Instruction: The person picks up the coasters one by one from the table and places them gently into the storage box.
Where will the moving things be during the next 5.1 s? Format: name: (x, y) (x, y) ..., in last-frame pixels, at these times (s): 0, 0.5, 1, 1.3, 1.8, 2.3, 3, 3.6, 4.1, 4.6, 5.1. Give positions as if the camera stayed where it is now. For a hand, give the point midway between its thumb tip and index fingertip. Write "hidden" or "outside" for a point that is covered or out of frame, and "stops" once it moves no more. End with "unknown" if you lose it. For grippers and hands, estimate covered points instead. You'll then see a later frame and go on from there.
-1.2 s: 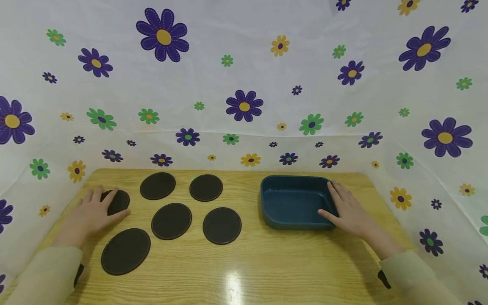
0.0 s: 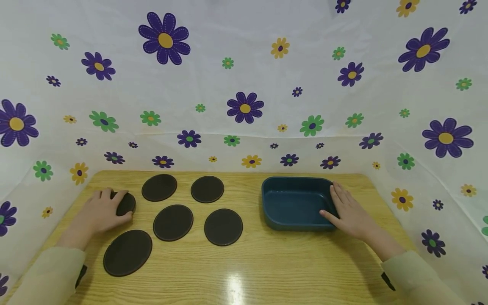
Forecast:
round black coaster: (120, 204) (139, 196) (167, 188) (186, 183) (219, 181) (247, 186) (279, 196) (289, 201) (283, 207) stops
left hand: (135, 201) (155, 194) (181, 186) (199, 181) (231, 181) (258, 185) (289, 195) (299, 201) (295, 201) (286, 200) (265, 201)

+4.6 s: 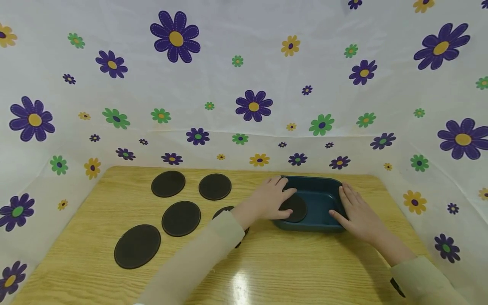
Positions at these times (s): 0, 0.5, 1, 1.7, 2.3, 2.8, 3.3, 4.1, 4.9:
round black coaster: (230, 224) (230, 224) (230, 224) (230, 224) (231, 224) (230, 225) (241, 212) (274, 199) (296, 201)
left hand: (293, 199) (272, 200) (252, 210) (248, 228) (246, 227) (245, 227) (255, 214) (285, 201) (308, 203)

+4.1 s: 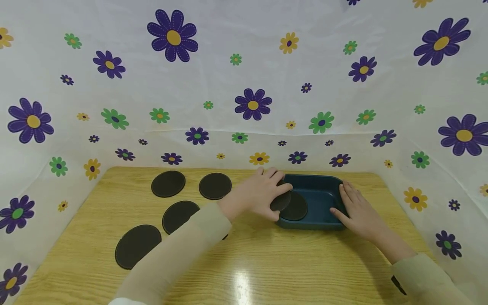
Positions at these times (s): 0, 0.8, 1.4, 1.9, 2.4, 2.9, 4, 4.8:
round black coaster: (274, 197) (296, 200) (295, 205) stops
left hand: (285, 199) (308, 201) (310, 202) (302, 198) (282, 188) (259, 181) (234, 183) (232, 185)

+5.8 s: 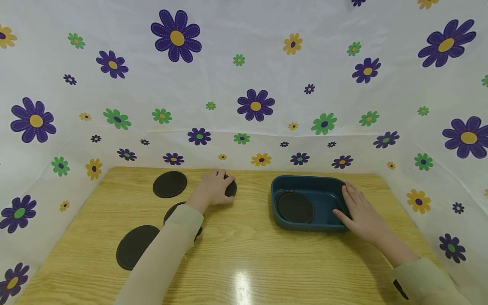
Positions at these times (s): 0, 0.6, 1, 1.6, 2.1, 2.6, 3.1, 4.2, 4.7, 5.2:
round black coaster: (221, 186) (240, 181) (258, 180) (281, 188) (296, 198) (299, 204) (294, 206) stops
left hand: (236, 186) (254, 183) (271, 182) (292, 190) (307, 198) (311, 202) (308, 201) (278, 195) (253, 200) (229, 211)

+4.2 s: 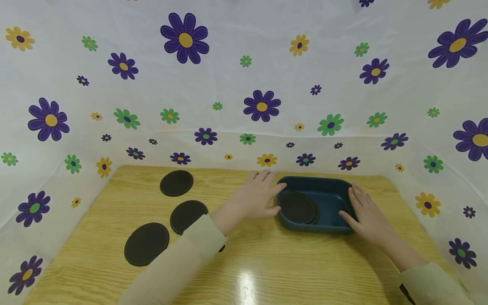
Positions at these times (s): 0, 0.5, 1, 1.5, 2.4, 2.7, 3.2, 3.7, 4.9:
round black coaster: (189, 218) (189, 218) (189, 218) (189, 218) (190, 218) (190, 217) (195, 216) (211, 208) (272, 198)
left hand: (283, 195) (258, 200) (234, 210) (218, 219) (207, 217) (206, 217) (210, 216) (226, 209) (284, 201)

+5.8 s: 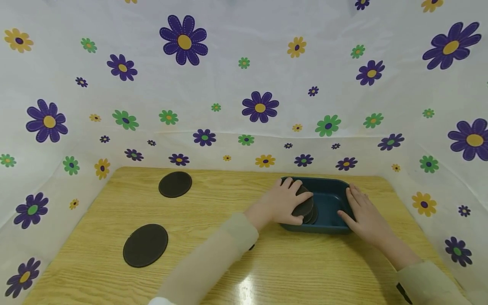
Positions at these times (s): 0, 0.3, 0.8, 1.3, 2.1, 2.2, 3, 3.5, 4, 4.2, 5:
left hand: (307, 204) (312, 206) (311, 205) (307, 204) (280, 192) (275, 190) (236, 180) (213, 178) (202, 177) (198, 177) (195, 180)

